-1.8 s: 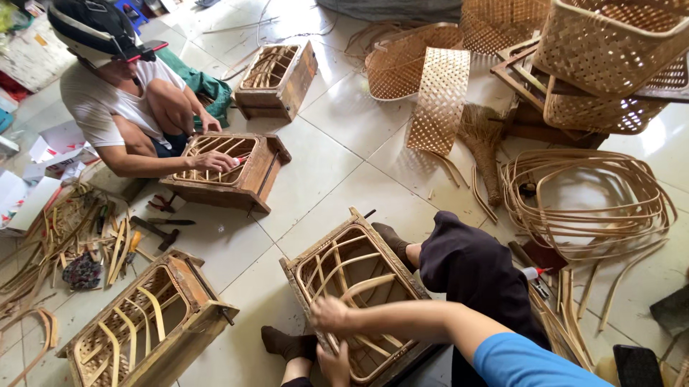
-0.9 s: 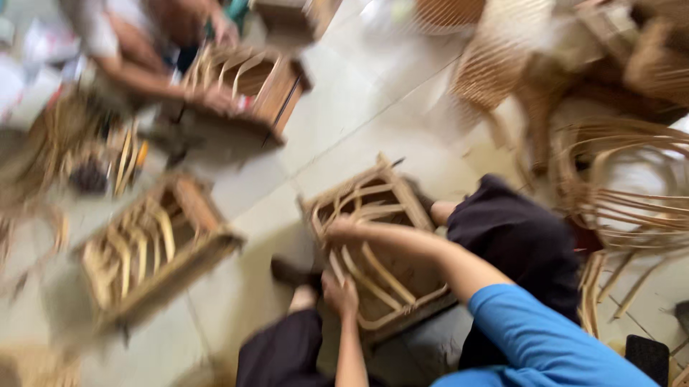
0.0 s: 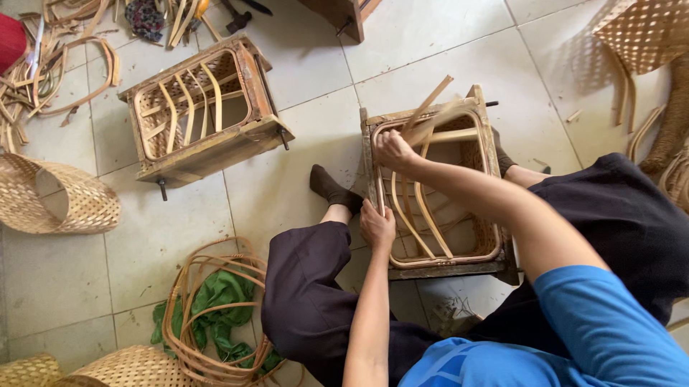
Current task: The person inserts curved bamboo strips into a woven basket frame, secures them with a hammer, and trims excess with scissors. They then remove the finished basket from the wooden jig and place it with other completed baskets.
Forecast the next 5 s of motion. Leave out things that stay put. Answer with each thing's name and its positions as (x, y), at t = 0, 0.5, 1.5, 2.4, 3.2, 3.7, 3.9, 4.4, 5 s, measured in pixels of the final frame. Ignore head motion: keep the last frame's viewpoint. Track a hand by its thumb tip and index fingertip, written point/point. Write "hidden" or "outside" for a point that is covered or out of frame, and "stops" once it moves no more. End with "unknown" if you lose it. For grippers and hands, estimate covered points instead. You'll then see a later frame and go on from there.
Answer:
bunch of curved bamboo strips: (418, 177) (439, 177) (406, 160) (315, 201) (325, 157) (339, 125) (312, 80) (291, 66) (291, 66)
left hand: (385, 203)/(364, 195) (387, 203)/(364, 195) (381, 190)/(367, 191) (303, 184)/(303, 178) (322, 167)/(328, 163) (391, 198)/(366, 190) (393, 201)/(368, 192) (394, 198)/(372, 188) (384, 197)/(360, 185)
right hand: (377, 158)/(382, 146) (422, 120)/(426, 128) (364, 134)/(367, 139) (345, 228)/(328, 182) (341, 181)/(337, 148) (326, 123)/(331, 120) (295, 77)/(300, 70) (419, 132)/(418, 130) (400, 185)/(402, 187)

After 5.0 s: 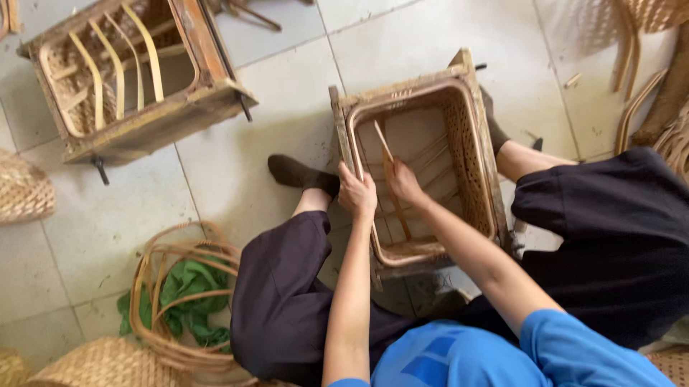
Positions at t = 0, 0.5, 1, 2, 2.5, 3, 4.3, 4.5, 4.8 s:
wooden jig frame: (420, 172) (415, 178) (418, 176) (409, 171) (413, 176) (414, 177) (421, 175) (434, 173) (413, 175)
pair of long bamboo strips: (392, 172) (435, 84) (517, 155) stops
bunch of short bamboo strips: (431, 177) (431, 177) (431, 177) (404, 196) (403, 192) (406, 183) (411, 172) (420, 176) (505, 128)
left hand: (363, 167)/(337, 155) (359, 164)/(332, 152) (358, 165)/(331, 153) (354, 183)/(329, 175) (350, 184)/(324, 174) (347, 185)/(322, 175) (350, 179)/(323, 169) (364, 171)/(347, 150) (496, 254)/(455, 250)
right hand: (381, 154)/(383, 156) (451, 111)/(432, 116) (447, 146)/(435, 134) (408, 233)/(408, 228) (401, 208)/(398, 202) (391, 200)/(384, 191) (401, 193)/(395, 184) (423, 199)/(417, 191) (512, 135)/(517, 128)

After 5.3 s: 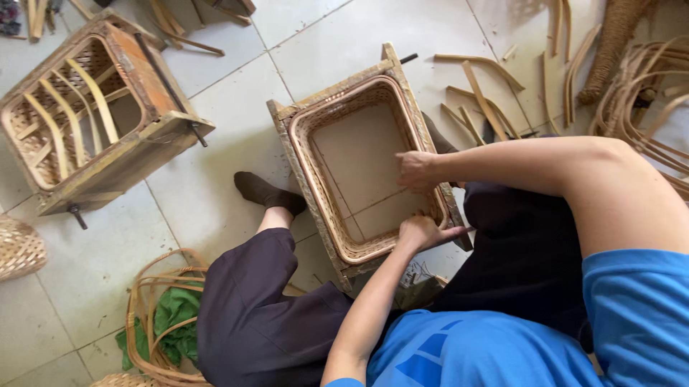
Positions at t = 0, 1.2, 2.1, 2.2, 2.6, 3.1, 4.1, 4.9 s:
wooden jig frame: (366, 170) (389, 180) (393, 207) (426, 211) (380, 207) (353, 201) (354, 190) (358, 192)
rectangular woven basket: (366, 170) (390, 177) (386, 211) (422, 216) (381, 213) (355, 209) (354, 196) (357, 197)
thin bent bamboo strip: (403, 161) (393, 223) (477, 129) stops
black socket wrench: hidden hidden (447, 233) (447, 233) (428, 143) (381, 130) (423, 106) (395, 124)
left hand: (466, 231)/(431, 242) (290, 177)/(297, 167) (383, 315)/(387, 297) (380, 300)/(386, 280) (272, 176)/(257, 157) (274, 163)/(276, 171) (283, 162)/(283, 179) (276, 163)/(282, 165)
right hand: (411, 195)/(410, 180) (422, 216)/(409, 216) (449, 239)/(450, 223) (449, 237)/(450, 222) (418, 152)/(424, 137) (386, 148)/(391, 139) (383, 110)/(391, 106) (398, 140)/(399, 135)

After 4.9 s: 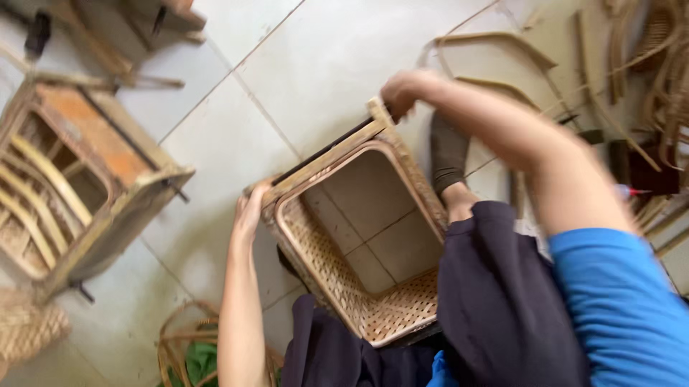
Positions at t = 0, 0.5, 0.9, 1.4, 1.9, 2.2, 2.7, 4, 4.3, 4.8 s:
black socket wrench: (392, 108) (414, 95) (408, 97) (405, 93) (400, 102) (390, 105) (396, 107) (402, 96) stops
left hand: (264, 186)/(272, 182) (257, 190)/(260, 191) (252, 190)/(257, 189) (260, 184)/(264, 183) (248, 189)/(235, 186) (244, 190)/(232, 187) (243, 193)/(232, 190) stops
right hand: (398, 126)/(398, 120) (389, 130)/(378, 104) (374, 118)/(373, 111) (422, 151)/(397, 135) (368, 98)/(360, 79) (370, 114)/(355, 97) (376, 110)/(371, 75) (368, 105)/(359, 90) (363, 104)/(356, 92) (366, 99)/(358, 88)

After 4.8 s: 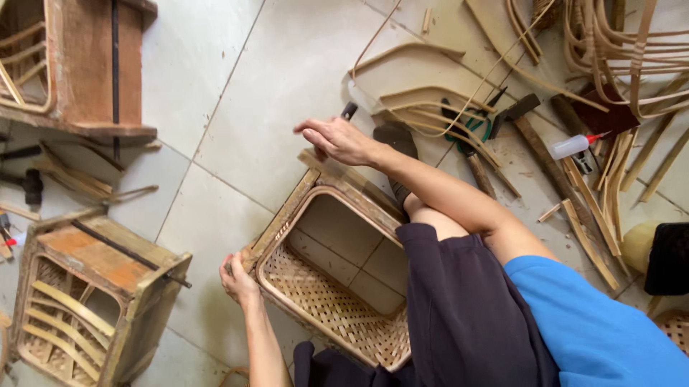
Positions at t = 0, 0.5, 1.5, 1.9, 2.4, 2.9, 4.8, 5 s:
wooden jig frame: (334, 271) (346, 262) (355, 255) (353, 256) (356, 254) (348, 240) (274, 174) (275, 176)
rectangular woven basket: (336, 277) (346, 270) (356, 260) (357, 260) (360, 258) (352, 244) (266, 173) (270, 175)
black socket wrench: (341, 121) (363, 84) (267, 179) (267, 186) (254, 194) (347, 167) hidden hidden
left hand: (236, 256)/(231, 255) (239, 248)/(236, 244) (244, 234)/(245, 230) (245, 232)/(246, 229) (240, 237)/(240, 237) (314, 283)/(296, 271) (301, 244)/(300, 243) (301, 237)/(300, 237)
right hand: (306, 136)/(298, 127) (321, 112)/(318, 110) (273, 189)/(255, 195) (279, 182)/(263, 193) (283, 182)/(254, 182) (362, 181)/(338, 138) (370, 128)/(364, 123) (371, 128)/(366, 122)

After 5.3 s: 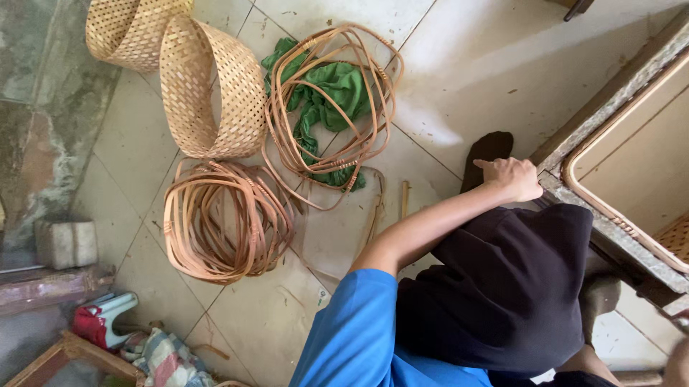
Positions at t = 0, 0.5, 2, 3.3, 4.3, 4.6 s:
wooden jig frame: (633, 172) outside (630, 137) outside (666, 187) (654, 188)
rectangular woven basket: (637, 167) outside (628, 128) outside (661, 187) (681, 202)
left hand: (527, 189)/(517, 189) (518, 193)/(509, 189) (476, 193)/(450, 175) (505, 217)/(521, 199) (520, 264)/(557, 229) (566, 287)/(573, 281)
right hand: (678, 309)/(682, 301) (673, 313)/(682, 308) (636, 328)/(633, 306) (599, 312)/outside (579, 336)/(656, 330) (578, 332)/(654, 332)

